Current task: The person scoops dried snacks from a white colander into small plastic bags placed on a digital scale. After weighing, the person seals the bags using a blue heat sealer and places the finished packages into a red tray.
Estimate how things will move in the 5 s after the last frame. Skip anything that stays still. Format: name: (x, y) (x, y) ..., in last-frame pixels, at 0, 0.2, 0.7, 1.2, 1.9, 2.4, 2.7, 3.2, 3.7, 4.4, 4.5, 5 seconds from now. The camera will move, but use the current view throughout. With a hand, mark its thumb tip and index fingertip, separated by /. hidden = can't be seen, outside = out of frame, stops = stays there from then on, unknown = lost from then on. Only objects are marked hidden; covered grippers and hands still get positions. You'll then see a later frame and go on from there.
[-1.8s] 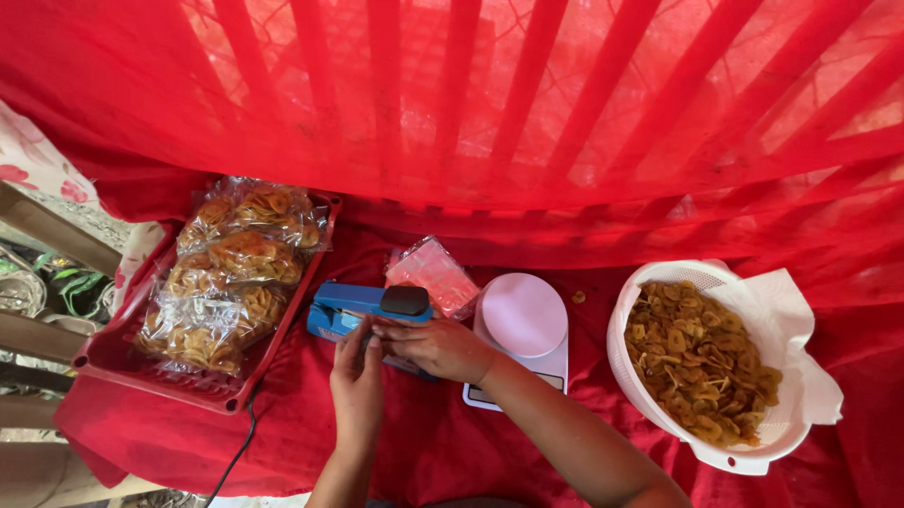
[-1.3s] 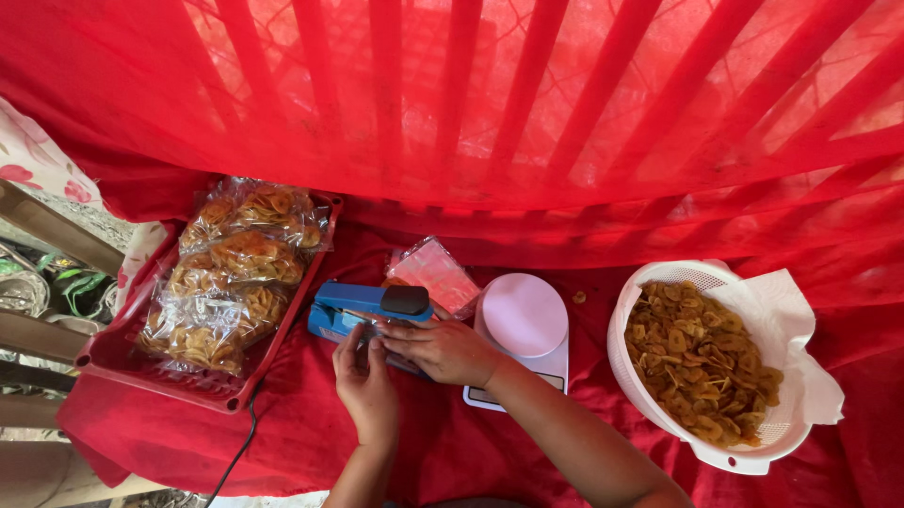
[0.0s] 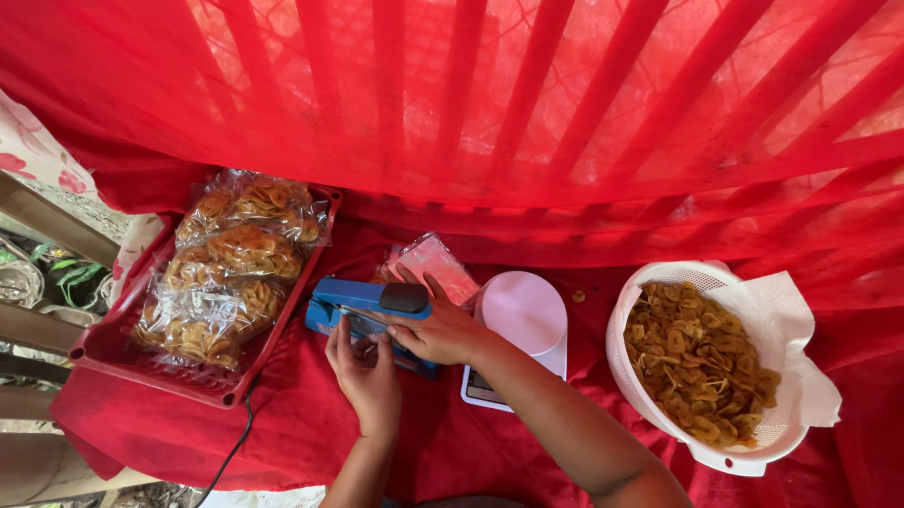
right hand: (395, 333)/(370, 309) (400, 324)/(384, 287) (400, 332)/(370, 307) (417, 328)/(398, 296) (442, 300)/(418, 275) (426, 337)/(410, 315) (431, 340)/(415, 320) (426, 342)/(415, 322) (430, 336)/(417, 325) (430, 337)/(416, 324) (431, 337)/(416, 323) (428, 345)/(416, 324)

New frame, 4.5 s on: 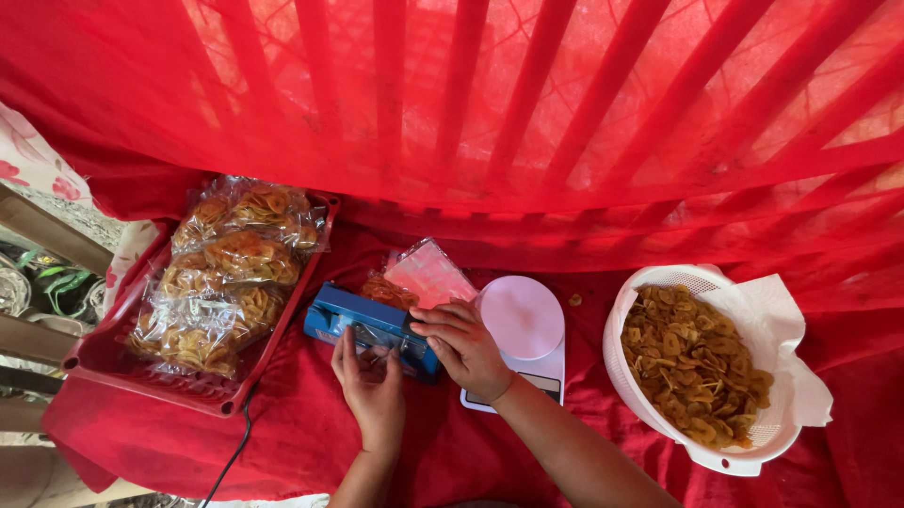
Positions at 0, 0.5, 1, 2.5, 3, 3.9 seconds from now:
left hand: (395, 352)/(351, 324) (397, 350)/(353, 323) (392, 343)/(358, 319) (386, 338)/(349, 315) (380, 339)/(348, 327) (388, 336)/(395, 345)
right hand: (429, 341)/(414, 327) (426, 348)/(414, 328) (408, 320)/(391, 304) (423, 350)/(405, 323) (422, 351)/(406, 328) (426, 348)/(412, 326)

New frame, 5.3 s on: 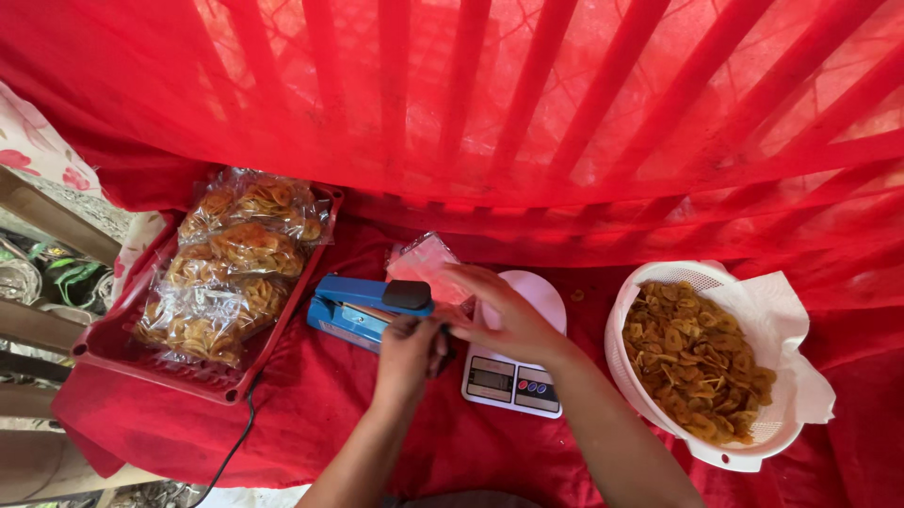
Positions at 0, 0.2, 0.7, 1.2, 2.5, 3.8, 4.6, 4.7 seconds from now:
small clear bag filled with chips: (441, 316) (525, 340) (556, 345) (549, 326) (279, 303) stops
small clear plastic bag: hidden hidden hidden hidden (444, 268) (425, 266) (568, 274) (581, 271)
left hand: (434, 318)/(441, 329) (519, 324)/(525, 331) (536, 320)/(543, 317) (525, 297)/(537, 298) (530, 316)/(541, 301) (460, 264)/(457, 261) (505, 252)/(550, 270) (525, 268)/(551, 272)
right hand: (456, 330)/(447, 272) (515, 369)/(509, 314) (550, 343)/(537, 320) (566, 352)/(540, 320) (677, 329)/(669, 312) (469, 309)/(464, 278) (611, 269)/(603, 257) (622, 274)/(615, 259)

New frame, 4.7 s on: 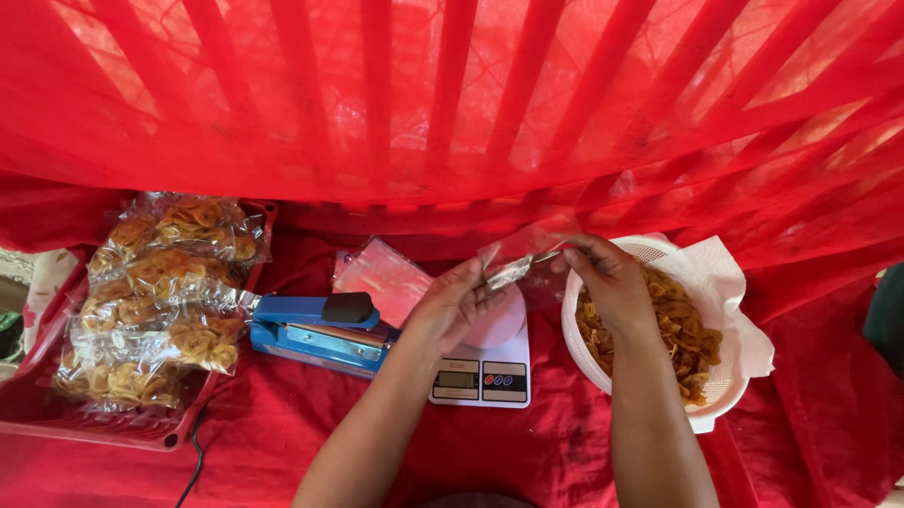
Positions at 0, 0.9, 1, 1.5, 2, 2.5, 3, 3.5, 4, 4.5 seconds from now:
small clear plastic bag: (523, 258) (504, 289) (515, 295) (540, 296) (532, 302) (532, 306) (532, 297) (541, 312) (534, 296) (537, 301)
left hand: (470, 262)/(498, 262) (497, 279)/(488, 276) (503, 290)/(500, 280) (527, 299)/(536, 277) (529, 305)/(543, 276) (528, 310)/(534, 278) (527, 305)/(536, 270) (539, 316)/(548, 287) (524, 305)/(531, 271) (527, 312)/(533, 284)
right hand: (567, 256)/(558, 241) (532, 294)/(523, 284) (544, 298)/(530, 277) (633, 343)/(638, 329) (633, 292)/(631, 284) (540, 294)/(551, 294) (622, 352)/(632, 344) (545, 301)/(548, 296) (634, 323)/(639, 309) (636, 320)/(648, 320)

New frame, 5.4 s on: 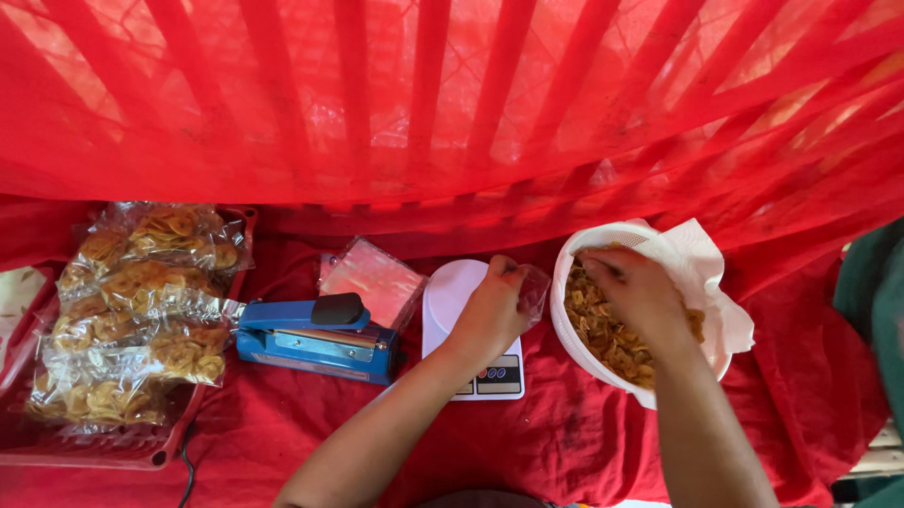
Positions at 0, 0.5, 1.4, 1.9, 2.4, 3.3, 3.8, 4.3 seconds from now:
small clear plastic bag: (531, 292) (526, 286) (523, 283) (506, 275) (471, 252) (512, 276) (532, 282) (517, 272)
left hand: (529, 304)/(530, 268) (519, 297)/(521, 271) (526, 301)/(521, 266) (499, 284)/(502, 254) (472, 261)/(459, 221) (502, 292)/(504, 259) (538, 292)/(539, 259) (511, 284)/(515, 248)
right hand: (586, 267)/(586, 255) (617, 277)/(614, 268) (609, 298)/(605, 281) (613, 287)/(606, 279) (455, 287)/(458, 270) (667, 266)/(674, 266) (548, 268)/(549, 260) (608, 272)/(605, 249)

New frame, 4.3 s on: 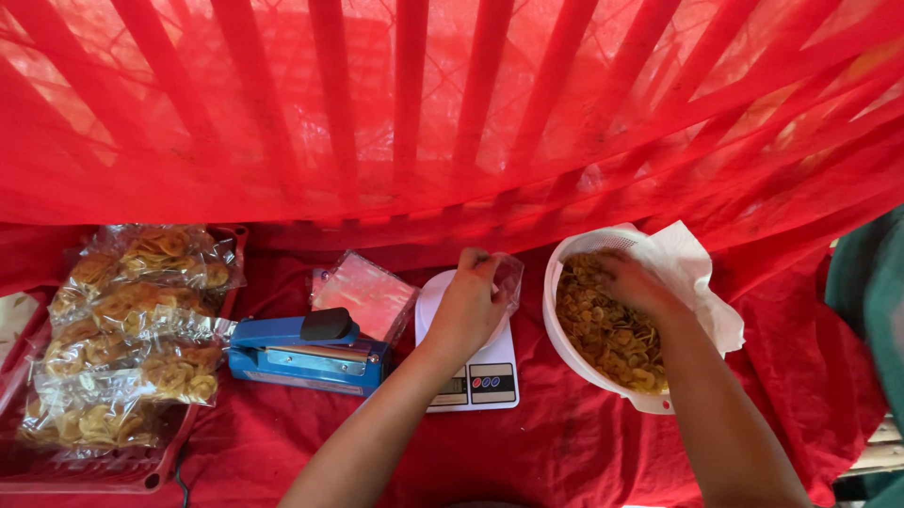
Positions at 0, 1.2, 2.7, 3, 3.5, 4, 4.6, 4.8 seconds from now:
left hand: (500, 294)/(502, 258) (524, 303)/(516, 273) (507, 298)/(500, 258) (522, 307)/(515, 269) (513, 298)/(505, 257) (524, 305)/(518, 269) (511, 291)/(505, 255) (511, 298)/(503, 257)
right hand: (598, 278)/(594, 256) (539, 271)/(544, 255) (622, 288)/(625, 282) (597, 262)/(596, 257) (585, 271)/(585, 259) (564, 262)/(559, 253) (616, 275)/(610, 260) (613, 278)/(610, 266)

